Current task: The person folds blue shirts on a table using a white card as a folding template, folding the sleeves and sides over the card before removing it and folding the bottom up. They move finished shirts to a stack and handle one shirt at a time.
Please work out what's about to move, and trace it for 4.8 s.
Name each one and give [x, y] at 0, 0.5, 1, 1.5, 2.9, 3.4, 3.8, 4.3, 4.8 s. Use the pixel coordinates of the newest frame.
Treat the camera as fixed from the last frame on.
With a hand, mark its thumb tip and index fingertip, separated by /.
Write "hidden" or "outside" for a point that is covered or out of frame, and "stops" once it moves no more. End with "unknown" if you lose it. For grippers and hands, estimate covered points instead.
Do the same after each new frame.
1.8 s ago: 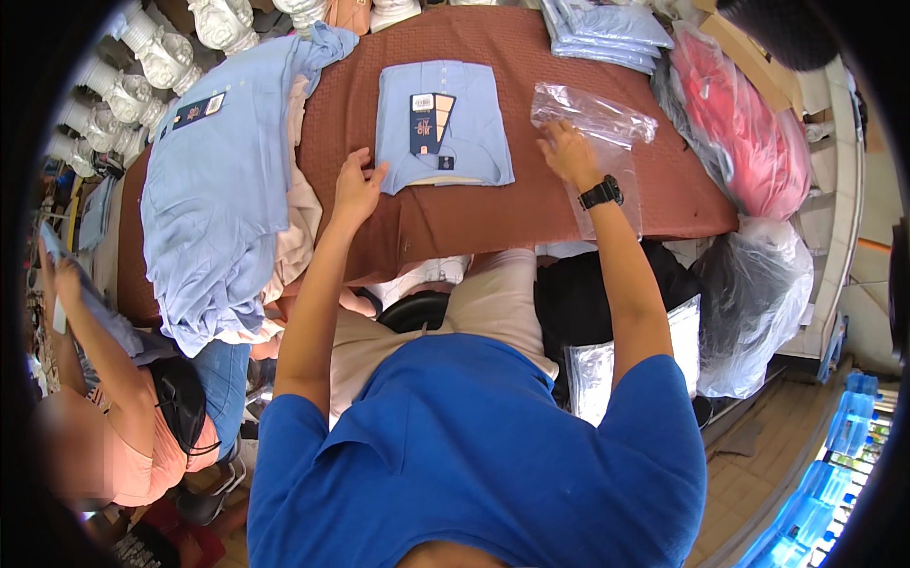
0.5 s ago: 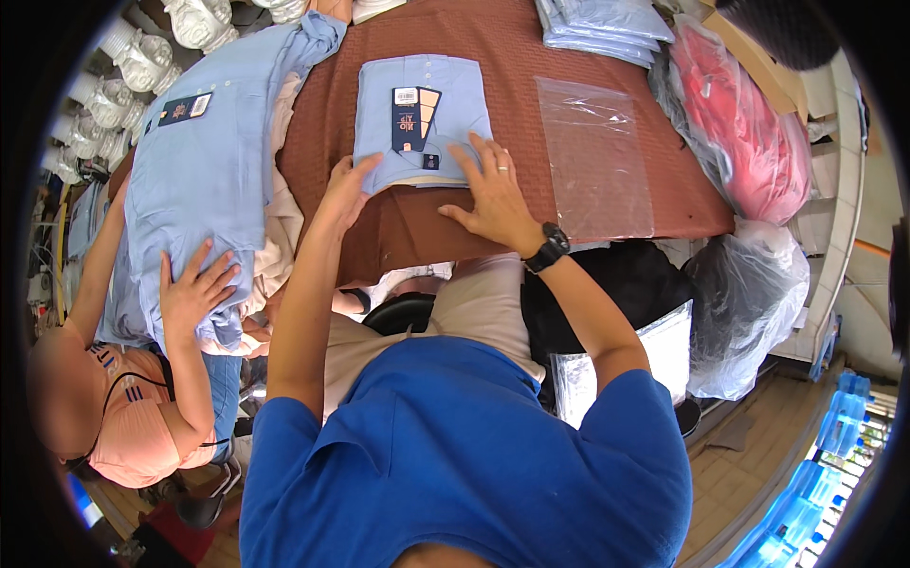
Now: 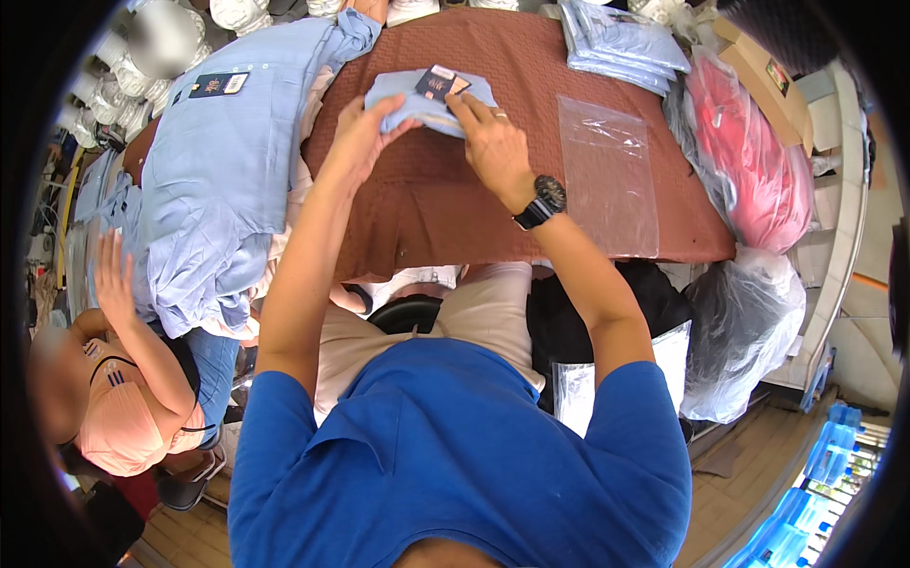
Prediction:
light blue shirt with tags: [428, 102] [407, 87] [423, 131] [425, 126] [454, 140] [446, 172] stops
clear plastic bag: [609, 175] [609, 175] [609, 175] [609, 175] [609, 175] [599, 174] [645, 196] [659, 162] outside
left hand: [400, 91]/[399, 93] [544, 92]/[518, 85] [431, 203]/[429, 160] [439, 175]/[442, 161] [318, 14]/[339, 10] [363, 140]/[369, 119] [427, 207]/[438, 187] [426, 222]/[423, 195] [418, 230]/[407, 202]
right hand: [473, 130]/[454, 93] [430, 133]/[442, 120] [476, 182]/[490, 175] [503, 155]/[506, 153] [591, 197]/[580, 198] [636, 187]/[658, 192] [681, 196]/[687, 195] [690, 105]/[687, 86] outside

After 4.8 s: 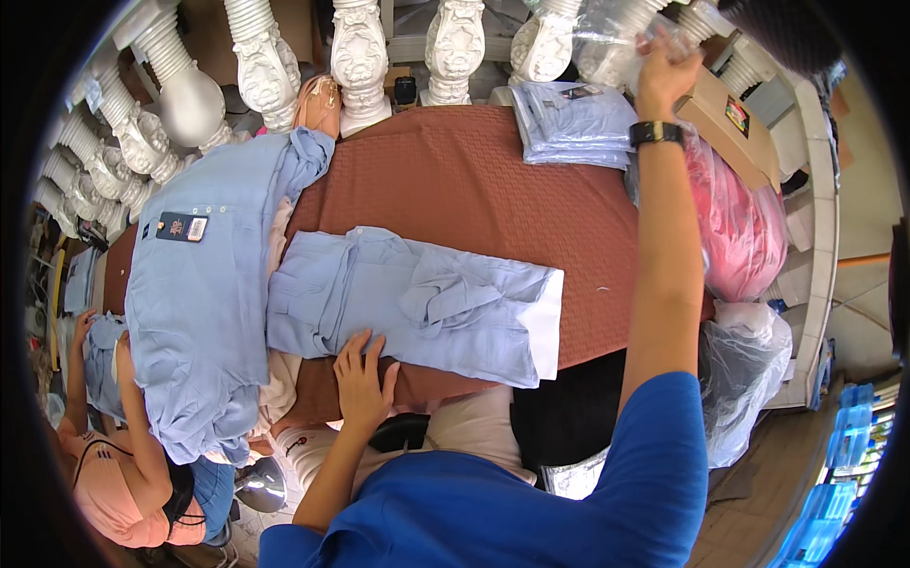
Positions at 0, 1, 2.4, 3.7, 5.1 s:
light blue shirt with tags: [409, 302] [409, 302] [409, 302] [416, 303] [400, 325]
clear plastic bag: [626, 35] [576, 107] [509, 112] [493, 162] [493, 162]
white card with tan back: [543, 324] [543, 324] [543, 324] [539, 313] [660, 429]
left hand: [393, 366]/[378, 341] [389, 369]/[378, 344] [390, 367]/[378, 343] [438, 197]/[429, 180] [467, 374]/[473, 357]
right hand: [650, 42]/[671, 34] [585, 115]/[620, 128] [525, 122]/[552, 129] [523, 358]/[537, 335] [715, 415]/[715, 405]

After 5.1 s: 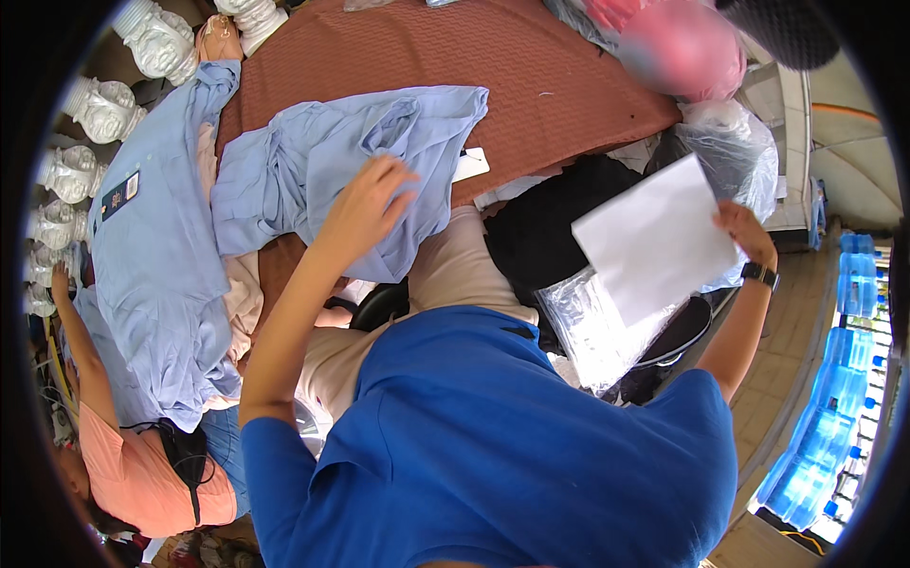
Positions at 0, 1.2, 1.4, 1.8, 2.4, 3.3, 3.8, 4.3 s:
white card with tan back: [657, 239] [570, 182] [542, 158] [453, 130] [425, 159] [413, 169] [394, 178] [402, 177]
white card sheet: [657, 239] [578, 185] [547, 162] [449, 132] [432, 163] [425, 169] [426, 167] [396, 181]
left hand: [415, 198]/[416, 179] [512, 200]/[510, 155] [467, 184]/[465, 146] [426, 177]/[432, 140] [429, 168]/[424, 155] [409, 168]/[400, 155] [387, 175]/[380, 147] [368, 188]/[356, 169]
right hand: [713, 217]/[709, 209] [635, 145]/[637, 136] [596, 111]/[612, 86] [438, 125]/[445, 112] [430, 133]/[423, 133] [422, 138]/[416, 127] [417, 146]/[410, 126] [440, 117]/[448, 94]

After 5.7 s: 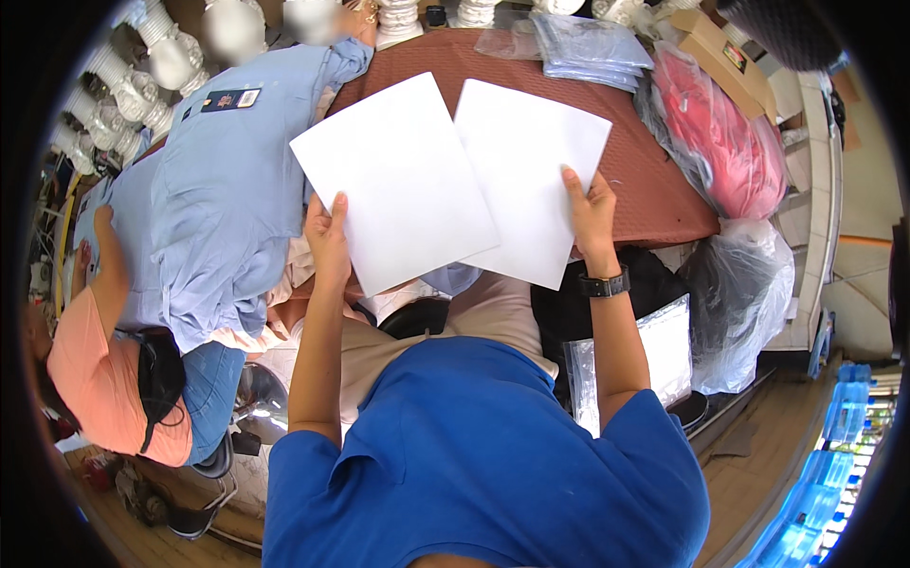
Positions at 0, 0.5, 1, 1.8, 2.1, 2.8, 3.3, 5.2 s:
light blue shirt with tags: [452, 277] [452, 277] [452, 277] [452, 277] [452, 277] [452, 277] [452, 277] [464, 40]
white card with tan back: [398, 182] [385, 192] [392, 210] [397, 216] [390, 220] [668, 261] [650, 353] [650, 353]
white card sheet: [529, 179] [544, 125] outside outside [431, 23] stops
left hand: [342, 194]/[343, 181] [346, 198]/[356, 200] [342, 217]/[326, 199] [353, 222]/[345, 210] [346, 225]/[344, 215] [477, 182]/[471, 142] [445, 195]/[450, 176] unknown
right hand: [569, 168]/[564, 166] [579, 168]/[579, 154] [518, 36]/[521, 32] [457, 20]/[468, 23] [458, 81]/[464, 81] [714, 251]/[703, 243] [684, 346]/[701, 340] unknown

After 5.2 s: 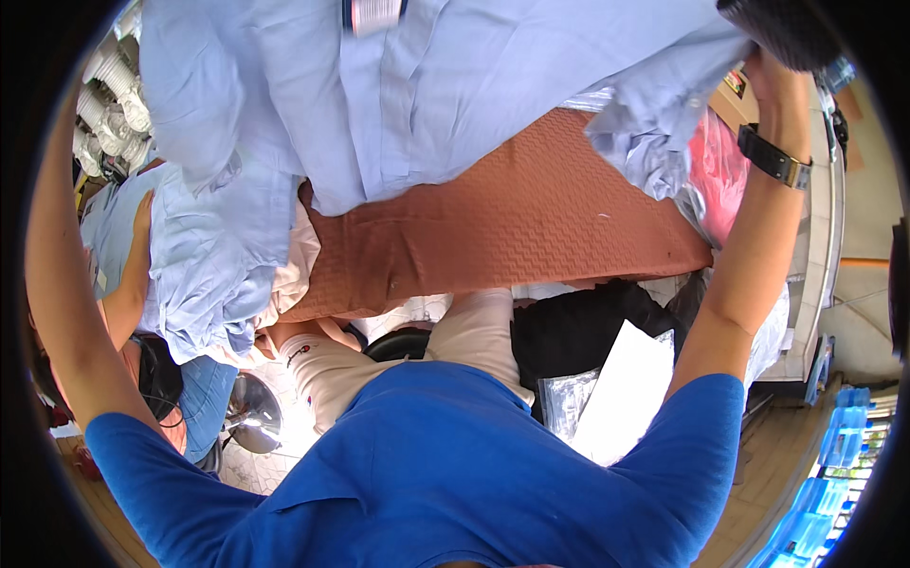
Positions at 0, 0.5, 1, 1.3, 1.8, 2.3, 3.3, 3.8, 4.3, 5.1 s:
light blue shirt with tags: [441, 78] [584, 161] [739, 148] [533, 186] [476, 204] [463, 207] stops
right hand: outside [816, 99]/[807, 96] [814, 171]/[790, 145] [453, 235]/[444, 227] [517, 248]/[522, 227] [634, 274]/[645, 271] [588, 132]/[600, 125] [624, 244]/[645, 250] [628, 271]/[638, 273] [549, 181]/[564, 163]

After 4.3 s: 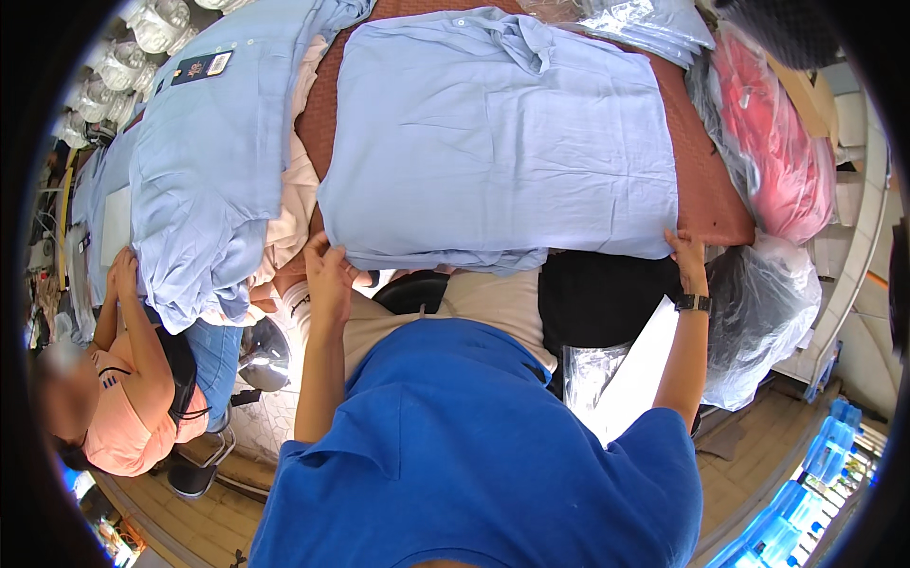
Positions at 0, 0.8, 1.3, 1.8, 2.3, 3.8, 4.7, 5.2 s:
white card with tan back: [637, 369] [637, 369] [637, 369] [637, 369] [637, 369] [380, 133] [395, 127] [396, 128]
left hand: [338, 245]/[335, 228] [359, 69]/[356, 67] [345, 72]/[339, 63] [377, 56]/[375, 37] [421, 140]/[417, 101] [316, 159]/[312, 142] [337, 164]/[333, 137] [341, 165]/[335, 138]
right hand: [666, 230]/[675, 233] [592, 118]/[610, 100] [595, 110]/[613, 100] [590, 93]/[602, 75] [704, 334]/[718, 329] [346, 196]/[339, 165] [463, 122]/[482, 94] [462, 122]/[479, 96]

